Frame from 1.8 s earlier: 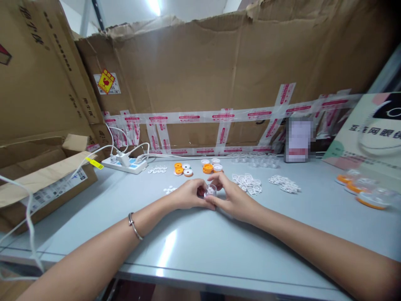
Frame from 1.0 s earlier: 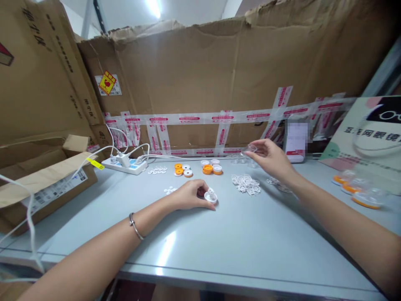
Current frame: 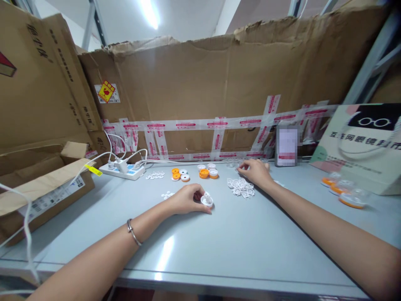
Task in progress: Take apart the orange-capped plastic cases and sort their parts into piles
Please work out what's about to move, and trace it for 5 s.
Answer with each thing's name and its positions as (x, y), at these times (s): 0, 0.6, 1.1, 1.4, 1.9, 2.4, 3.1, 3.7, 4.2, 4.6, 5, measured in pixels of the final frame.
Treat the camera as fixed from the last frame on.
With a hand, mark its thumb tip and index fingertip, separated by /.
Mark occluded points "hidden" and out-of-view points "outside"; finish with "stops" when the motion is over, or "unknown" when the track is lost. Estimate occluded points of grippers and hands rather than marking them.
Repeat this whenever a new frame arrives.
white lens basket holder stem: (207, 197) (207, 196) (209, 197) (220, 173) (217, 176) (211, 184) (213, 190) (207, 182) (207, 182) (207, 182) (204, 178)
white slotted basket flap: hidden hidden hidden hidden hidden hidden hidden (212, 183) (213, 183) (215, 183) (235, 167)
white round inner cap: (207, 201) (207, 201) (208, 203) (209, 202) (212, 208) stops
left hand: (213, 214)/(205, 200) (213, 213)/(206, 200) (215, 212)/(206, 202) (213, 212)/(211, 202) (210, 187)/(213, 179) (211, 190)/(213, 184) (211, 193)/(212, 193) (207, 187)/(207, 181) (208, 187)/(208, 183) (210, 188)/(208, 184) (205, 183)/(204, 179)
right hand: (239, 169)/(240, 171) (210, 206)/(211, 199) (211, 197)/(206, 198) (220, 174)/(217, 172) (219, 180)/(220, 180) (212, 182)/(213, 186) (213, 190)/(210, 191) (212, 185)/(209, 179) (212, 188)/(208, 182) (213, 189)/(210, 184) (235, 171)/(232, 167)

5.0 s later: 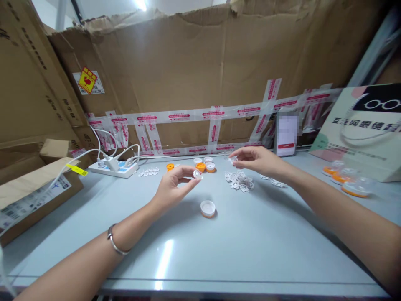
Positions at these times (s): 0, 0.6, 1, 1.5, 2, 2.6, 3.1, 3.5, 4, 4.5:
white lens basket holder stem: (197, 175) (198, 178) (202, 182) (204, 179) (203, 180) (207, 187) (208, 188) (208, 187) (200, 178) (200, 179)
white slotted basket flap: hidden hidden hidden hidden hidden hidden hidden (208, 187) (205, 178) (207, 181)
left hand: (198, 180)/(197, 175) (197, 181)/(203, 174) (203, 185)/(203, 184) (204, 187)/(210, 173) (202, 186)/(208, 175) (204, 188)/(210, 187) (204, 190)/(211, 189) (205, 191)/(209, 188) (199, 183)/(200, 177) (202, 185)/(201, 180)
right hand: (232, 165)/(228, 160) (229, 170)/(228, 171) (205, 188)/(202, 185) (206, 185)/(204, 184) (206, 182)/(203, 186) (207, 188)/(206, 190) (210, 190)/(207, 193) (208, 187)/(208, 191) (206, 187)/(203, 172) (205, 187)/(202, 181)

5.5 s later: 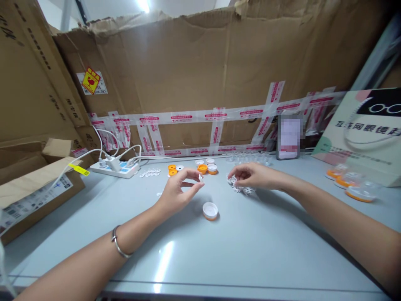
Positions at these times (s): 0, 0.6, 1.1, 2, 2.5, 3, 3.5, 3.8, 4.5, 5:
white lens basket holder stem: (200, 177) (206, 189) (229, 159) hidden hidden hidden hidden hidden hidden hidden
white round inner cap: (211, 210) (211, 210) (211, 210) (209, 205) (208, 201) (214, 185) (204, 174) stops
orange round cap: (211, 217) (211, 217) (211, 217) (209, 211) (208, 207) (207, 203) (206, 205) (206, 205) (209, 201) (209, 201)
left hand: (202, 184)/(201, 180) (208, 192)/(212, 186) (207, 190)/(210, 178) (213, 221)/(208, 204) (212, 209)/(207, 202) (208, 211)/(208, 203) (207, 214)/(209, 204) (207, 213)/(208, 204) (209, 204)/(211, 203) (205, 204)/(208, 208)
right hand: (234, 186)/(228, 181) (218, 178)/(216, 178) (232, 156)/(233, 157) (232, 197)/(231, 188) (209, 207)/(208, 200) (215, 190)/(212, 182) (203, 176)/(204, 173) (199, 173)/(203, 172) (207, 212)/(210, 203) (206, 212)/(210, 202)

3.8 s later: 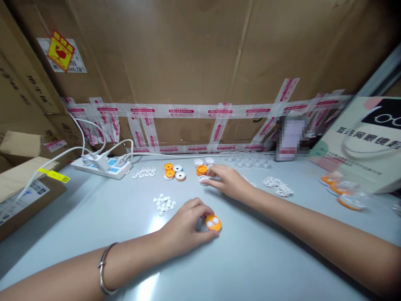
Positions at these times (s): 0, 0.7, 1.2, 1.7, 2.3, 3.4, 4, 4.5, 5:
orange round cap: (214, 224) (219, 220) stops
small white gear: (211, 223) hidden hidden hidden (166, 197) hidden hidden hidden hidden
left hand: (216, 234)/(215, 221) (217, 224)/(219, 221) (212, 221)/(215, 226) (201, 204)/(202, 210) (167, 194)/(167, 201) (216, 220)/(216, 220) (216, 218)/(213, 220) (215, 213)/(211, 217) (210, 213)/(212, 217)
right hand: (203, 182)/(207, 181) (216, 233)/(217, 219) (215, 232)/(217, 219) (217, 229)/(216, 218) (219, 229)/(216, 220) (216, 227)/(219, 219) (213, 229)/(219, 220) (214, 224)/(214, 216) (216, 223)/(213, 215)

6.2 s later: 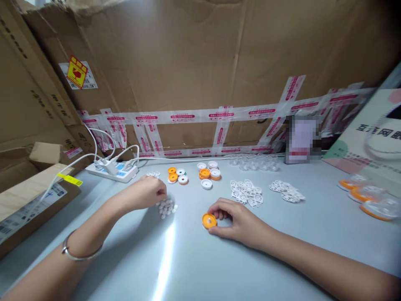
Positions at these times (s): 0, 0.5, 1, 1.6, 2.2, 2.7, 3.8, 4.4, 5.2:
orange round cap: (209, 222) (210, 220) (212, 219) (212, 219) (212, 219) (213, 219) (208, 220) (208, 218) (174, 174)
left hand: (169, 193)/(167, 199) (207, 215)/(205, 218) (206, 217)/(205, 221) (206, 216)/(206, 221) (207, 216)/(206, 220) (208, 216)/(206, 221) (138, 195)/(138, 198) (210, 230)/(207, 214) (179, 177)/(178, 171)
right hand: (212, 230)/(209, 220) (209, 226)/(207, 219) (211, 226)/(208, 219) (211, 226)/(208, 219) (211, 227)/(209, 219) (211, 227)/(209, 219) (211, 228)/(207, 220) (211, 227)/(207, 216) (215, 228)/(213, 208)

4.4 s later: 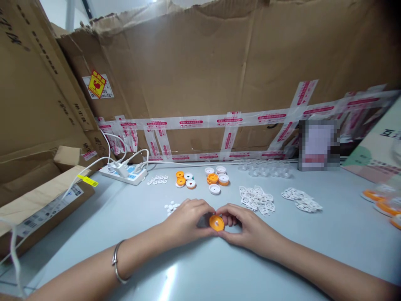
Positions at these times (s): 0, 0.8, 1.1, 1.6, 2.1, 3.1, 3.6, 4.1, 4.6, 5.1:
orange round cap: (217, 223) (183, 177) (182, 178) stops
small white ring disc: hidden (217, 223) (217, 223) (217, 223) (188, 204) (151, 181) hidden hidden hidden hidden
clear case with orange cap: hidden hidden hidden hidden (379, 194) (246, 207) (226, 217) (216, 209) (215, 209) (219, 211)
left hand: (219, 236)/(216, 219) (188, 180)/(187, 175) (183, 181)/(183, 178) (205, 202)/(210, 194) (211, 225)/(225, 230) (148, 182)/(153, 184) (162, 181)/(162, 179) (222, 230)/(218, 199) (217, 222)/(216, 193) (222, 224)/(216, 191)
right hand: (220, 232)/(216, 221) (225, 233)/(222, 213) (225, 234)/(223, 214) (242, 191)/(241, 190) (376, 174)/(396, 178) (242, 213)/(239, 209) (222, 227)/(222, 215) (214, 217)/(219, 205) (220, 219)/(211, 197) (218, 219)/(223, 188)

